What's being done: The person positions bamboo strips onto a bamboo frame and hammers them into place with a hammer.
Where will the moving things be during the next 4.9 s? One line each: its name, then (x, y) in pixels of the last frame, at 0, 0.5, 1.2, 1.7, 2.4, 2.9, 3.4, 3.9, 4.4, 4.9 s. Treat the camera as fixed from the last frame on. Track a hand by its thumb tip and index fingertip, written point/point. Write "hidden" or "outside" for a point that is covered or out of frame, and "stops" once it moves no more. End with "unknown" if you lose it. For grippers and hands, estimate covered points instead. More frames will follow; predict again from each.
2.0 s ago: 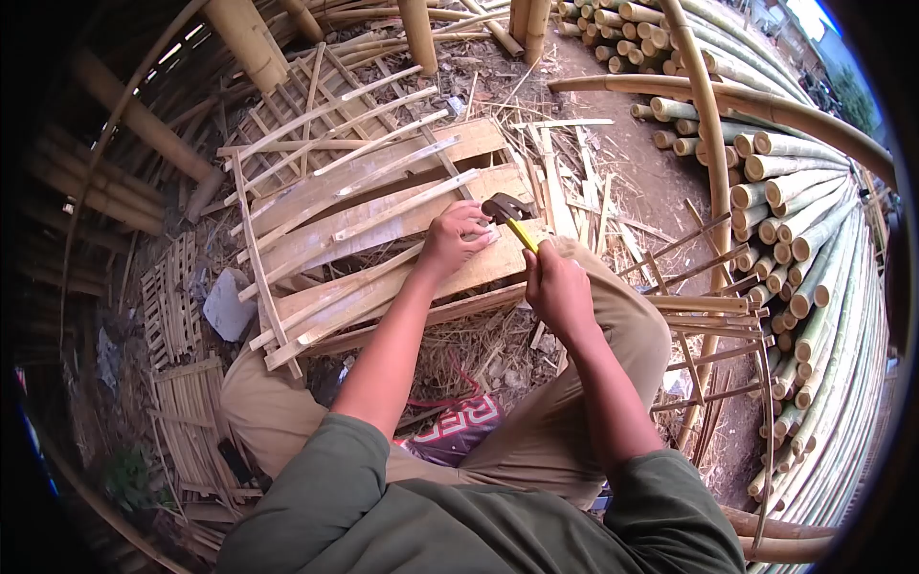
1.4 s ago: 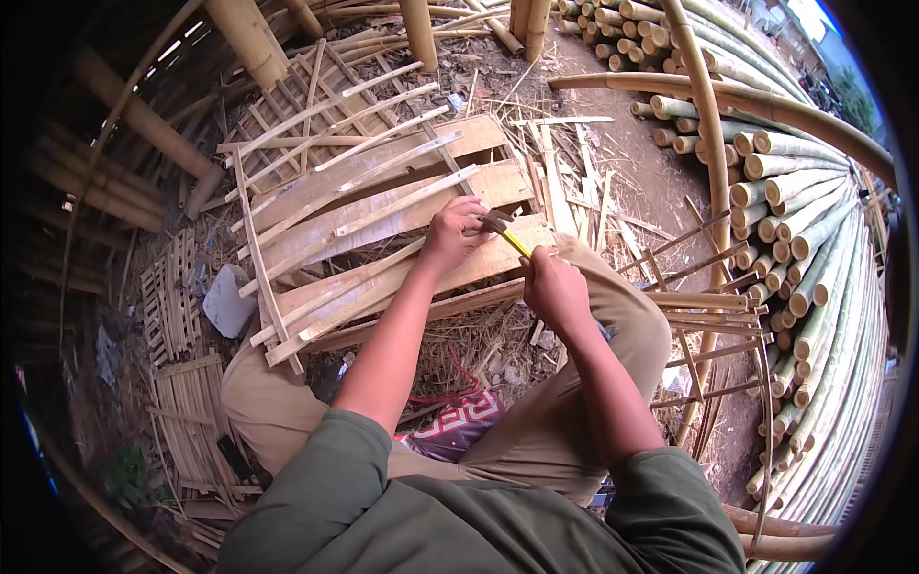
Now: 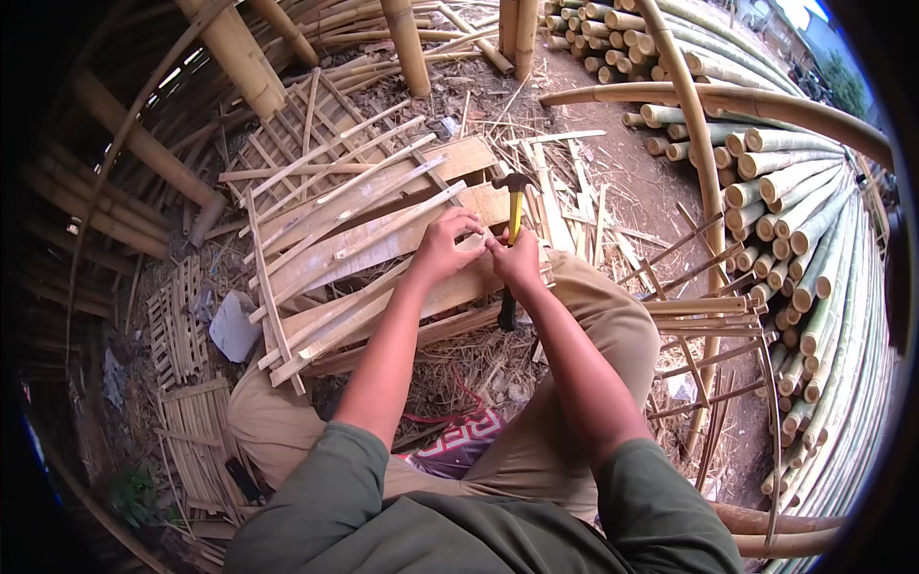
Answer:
metal claw hammer head: (514, 182) (510, 179) (486, 222) (496, 210) (495, 202) (487, 206) (491, 219) (498, 194) (494, 213) (514, 182)
left hand: (481, 247)/(479, 231) (447, 211)/(436, 180) (449, 214)/(429, 186) (450, 215)/(430, 184) (449, 216)/(429, 184) (449, 215)/(428, 185) (450, 217)/(429, 187) (449, 216)/(428, 186) stops
right hand: (487, 240)/(501, 241) (487, 236)/(503, 235) (514, 260)/(527, 272) (517, 256)/(528, 263) (511, 250)/(524, 256) (509, 254)/(520, 259) (517, 258)/(527, 264) (509, 245)/(520, 251) (513, 259)/(524, 265) (487, 232)/(500, 241)

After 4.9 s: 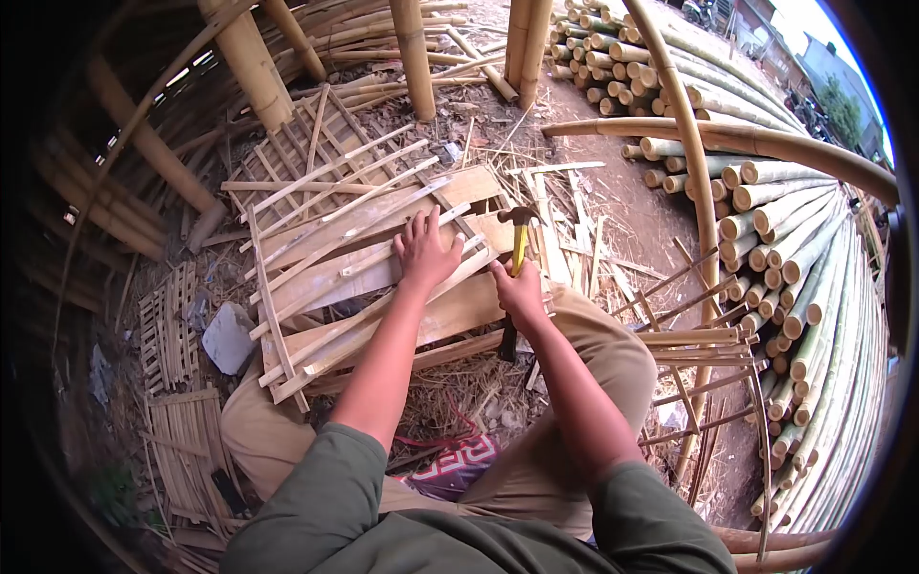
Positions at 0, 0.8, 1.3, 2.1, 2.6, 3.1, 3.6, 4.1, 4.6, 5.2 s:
yellow hammer handle with black grip: (517, 263) (522, 237) (517, 251) (520, 259) (539, 251) (517, 261) (557, 253) (523, 259) (574, 246) (527, 250)
metal claw hammer head: (520, 215) (491, 205) (490, 221) (499, 224) (531, 208) (496, 228) (554, 210) (503, 226) (585, 204) (505, 213)
right hand: (491, 263)/(503, 272) (518, 244)/(531, 252) (517, 260)/(531, 267) (518, 269)/(527, 279) (528, 258)/(533, 264) (517, 270)/(526, 281) (539, 255)/(541, 259) (521, 267)/(531, 277) (552, 243)/(552, 250) (523, 259)/(532, 273)

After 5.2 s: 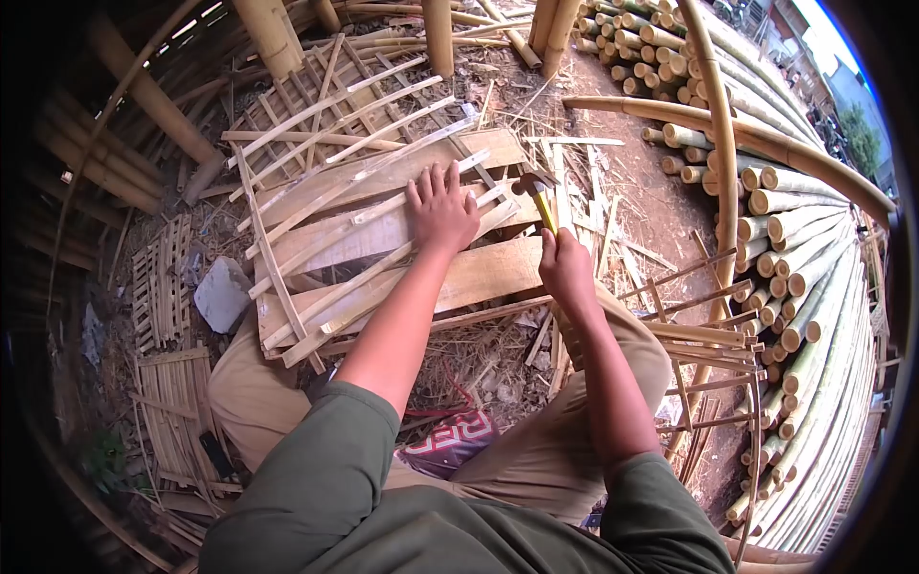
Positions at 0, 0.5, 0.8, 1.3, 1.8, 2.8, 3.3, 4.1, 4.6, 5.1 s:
yellow hammer handle with black grip: (550, 224) (549, 218) (552, 206) (547, 192) (542, 168) (540, 167) (491, 164) (467, 174) stops
metal claw hammer head: (530, 182) (533, 178) (536, 164) (537, 148) (541, 122) (532, 119) (470, 112) (448, 127) (442, 132) (448, 128)
slatted bamboo frame: (362, 202) (361, 202) (361, 192) (362, 195) (341, 197) (333, 199) (289, 200) (303, 205) (300, 213) (294, 211)
left hand: (468, 193)/(450, 162) (478, 235)/(472, 188) (478, 212)/(465, 179) (415, 208)/(394, 179) (303, 262)/(264, 245) (285, 260)/(271, 261) (248, 263)/(240, 268) (269, 296)/(254, 298) (268, 298)/(257, 285) (214, 311)/(217, 309)
right hand: (545, 233)/(552, 248) (547, 224)/(553, 242) (547, 211)/(551, 231) (536, 198)/(543, 217) (518, 172)/(527, 187) (513, 168)/(522, 173) (460, 172)/(479, 173) (432, 188)/(454, 197) (427, 191)/(445, 200) (434, 189)/(452, 198)

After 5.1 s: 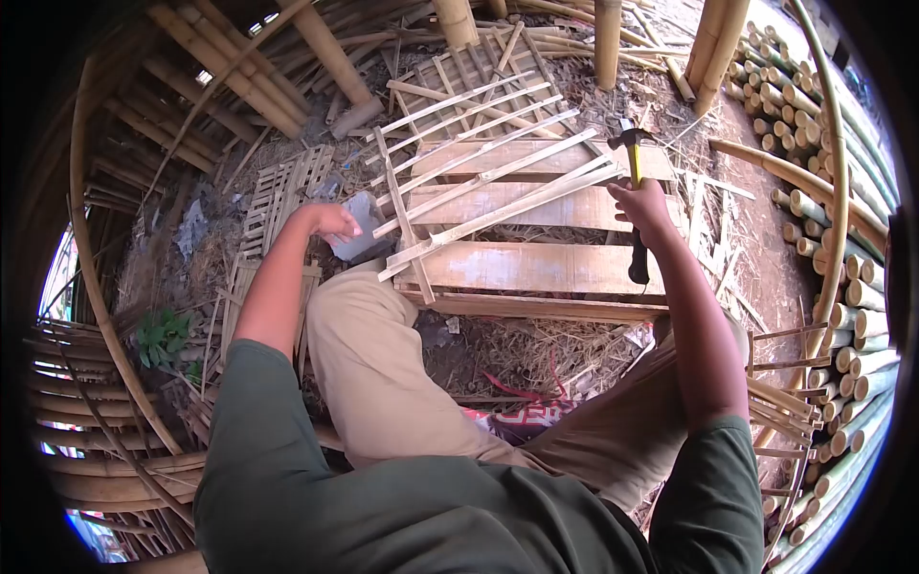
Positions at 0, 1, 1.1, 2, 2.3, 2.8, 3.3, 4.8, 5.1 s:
yellow hammer handle with black grip: (636, 182) (669, 175) (664, 172) (651, 170) (657, 171) (649, 167) (650, 170) (642, 187) (647, 180)
metal claw hammer head: (630, 136) (660, 138) (656, 137) (637, 134) (644, 134) (636, 131) (637, 132) (625, 156) (629, 149)
left hand: (357, 233)/(358, 233) (581, 159)/(582, 141) (577, 165)/(573, 141) (562, 169)/(574, 152) (561, 170)/(573, 155) (563, 202)/(549, 187) (550, 215)/(541, 204) (566, 196)/(553, 169) (573, 209)/(552, 180)
right hand: (607, 186)/(620, 198) (661, 178)/(663, 199) (658, 176)/(662, 198) (645, 175)/(649, 195) (651, 176)/(655, 197) (644, 172)/(647, 195) (646, 172)/(649, 195) (640, 193)/(648, 209) (645, 187)/(653, 204)

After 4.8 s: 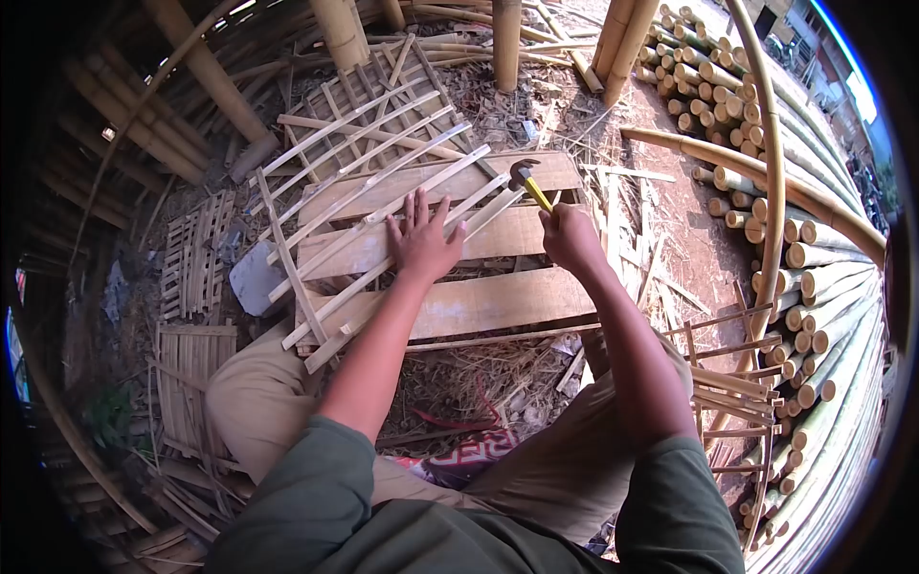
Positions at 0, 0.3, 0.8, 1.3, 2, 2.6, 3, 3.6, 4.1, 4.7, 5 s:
yellow hammer handle with black grip: (544, 204) (548, 196) (558, 194) (561, 201) (558, 218) (553, 219) (609, 204) (566, 208) (567, 199) (540, 240) (568, 206)
metal claw hammer head: (521, 172) (525, 164) (536, 161) (539, 166) (536, 178) (535, 186) (618, 155) (550, 165) (553, 158) (505, 171) hidden
left hand: (460, 226)/(443, 197) (470, 239)/(444, 209) (471, 235)/(440, 206) (466, 241)/(440, 207) (451, 228)/(423, 196) stops
right hand: (542, 212)/(553, 227) (547, 205)/(558, 221) (557, 205)/(566, 219) (560, 212)/(569, 228) (554, 231)/(564, 245) (551, 230)/(563, 247) (578, 203)/(582, 216) (565, 218)/(571, 231) (561, 210)/(566, 229) (545, 241)/(554, 253) (563, 214)/(568, 234)

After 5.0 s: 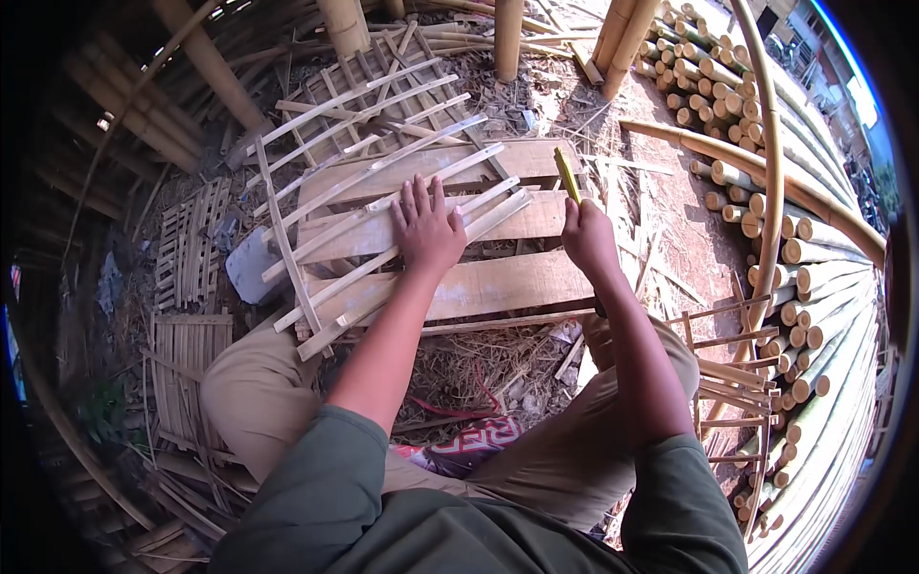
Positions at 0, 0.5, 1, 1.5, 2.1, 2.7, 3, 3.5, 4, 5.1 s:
yellow hammer handle with black grip: (573, 192) (545, 197) (496, 203) (485, 215) (460, 230) (429, 283) (432, 286) (435, 294) (429, 303) (436, 361)
metal claw hammer head: hidden hidden hidden hidden (299, 157) (357, 254) (363, 259) (373, 268) (369, 279) (367, 358)
right hand: (568, 200)/(573, 220) (540, 208)/(552, 228) (491, 214)/(500, 236) (490, 227)/(510, 236) (461, 240)/(473, 254) (442, 296)/(451, 310) (445, 296)/(456, 308) (446, 305)/(464, 311) (438, 321)/(451, 325) (445, 376)/(460, 363)

